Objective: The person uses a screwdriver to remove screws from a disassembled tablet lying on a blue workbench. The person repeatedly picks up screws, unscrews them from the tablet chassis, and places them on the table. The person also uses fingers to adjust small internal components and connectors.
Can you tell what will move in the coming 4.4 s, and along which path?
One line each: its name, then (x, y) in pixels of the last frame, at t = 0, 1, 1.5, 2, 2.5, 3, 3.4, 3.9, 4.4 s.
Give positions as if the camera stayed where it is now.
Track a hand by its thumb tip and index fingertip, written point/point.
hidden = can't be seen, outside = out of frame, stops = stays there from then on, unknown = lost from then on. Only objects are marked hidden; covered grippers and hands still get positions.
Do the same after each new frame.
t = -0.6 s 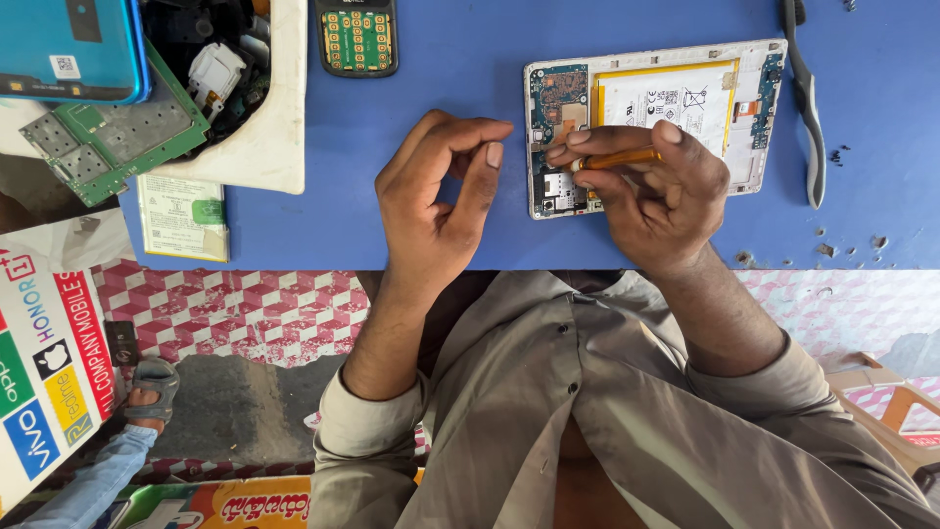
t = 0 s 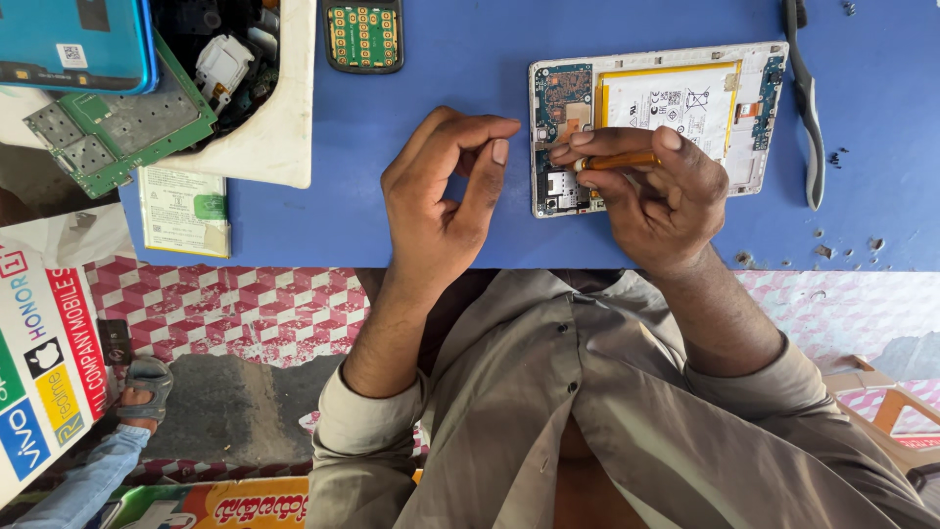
small orange screwdriver: (615, 160) (597, 169) (582, 161) (581, 173) (573, 167) (566, 169) (596, 179) (619, 200) hidden
left hand: (501, 139)/(507, 122) (504, 141)/(510, 125) (504, 144)/(508, 128) (502, 145)/(506, 129) (502, 144)/(507, 128) (497, 144)/(504, 129) (500, 147)/(507, 134) (517, 160)/(525, 153) (516, 177)/(519, 171)
right hand: (593, 169)/(666, 130) (557, 175)/(624, 141) (553, 169)/(610, 126) (567, 175)/(600, 157) (560, 170)/(578, 142) (527, 178)/(559, 141) (545, 171)/(576, 126) (568, 187)/(588, 152) (559, 217)/(559, 211)

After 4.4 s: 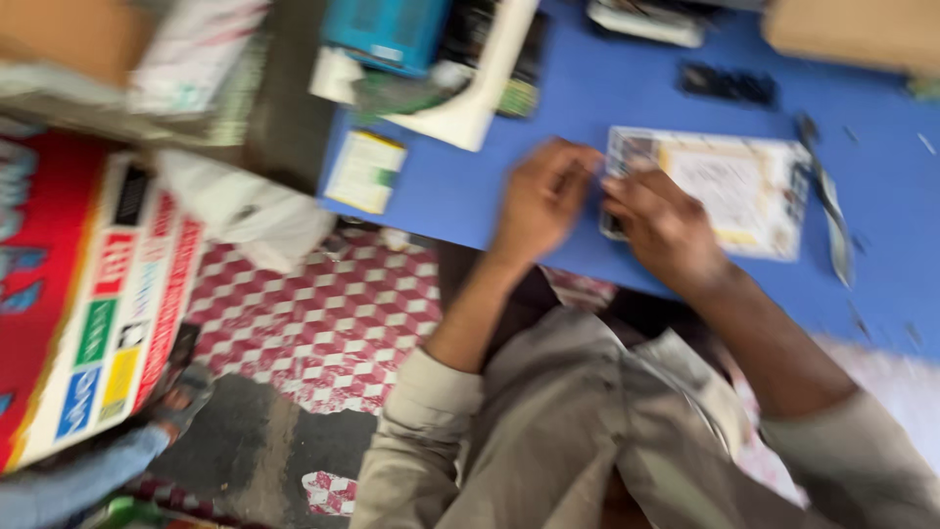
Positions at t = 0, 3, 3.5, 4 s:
small orange screwdriver: hidden hidden (650, 244) (665, 207)
left hand: (587, 165)/(591, 161) (602, 163)/(593, 154) (603, 151)/(609, 139) (601, 152)/(603, 135)

